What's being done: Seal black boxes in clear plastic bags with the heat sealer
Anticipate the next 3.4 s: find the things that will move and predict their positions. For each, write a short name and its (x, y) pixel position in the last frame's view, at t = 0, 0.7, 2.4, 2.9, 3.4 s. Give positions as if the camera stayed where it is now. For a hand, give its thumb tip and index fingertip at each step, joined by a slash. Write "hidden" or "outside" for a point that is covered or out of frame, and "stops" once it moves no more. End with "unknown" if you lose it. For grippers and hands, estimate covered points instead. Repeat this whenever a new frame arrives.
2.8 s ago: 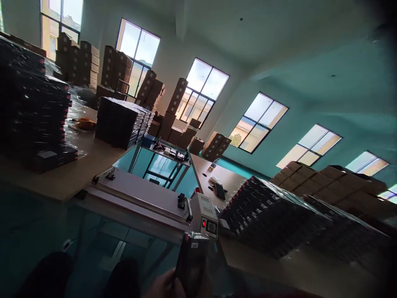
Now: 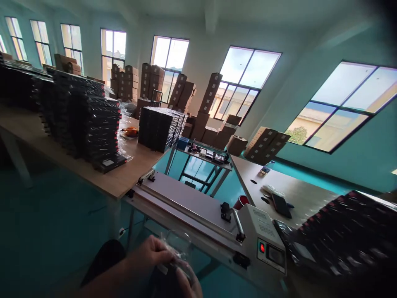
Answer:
black box in clear plastic bag: (167, 281) (167, 278) (189, 256) (186, 255) (185, 250)
left hand: (176, 255)/(176, 265) (167, 218)/(170, 221) (165, 236)/(165, 245) (174, 248)/(178, 265) (180, 253)/(183, 259)
right hand: (180, 265)/(174, 261) (176, 271)/(177, 256) (202, 247)/(198, 250) (195, 242)/(192, 249) (196, 242)/(196, 257)

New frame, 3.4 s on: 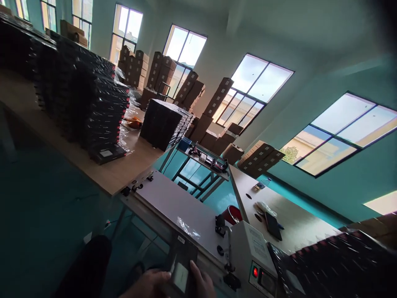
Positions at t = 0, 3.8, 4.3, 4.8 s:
black box in clear plastic bag: (181, 272) (308, 283) stops
black box in clear plastic bag: (108, 153) hidden (161, 279) outside

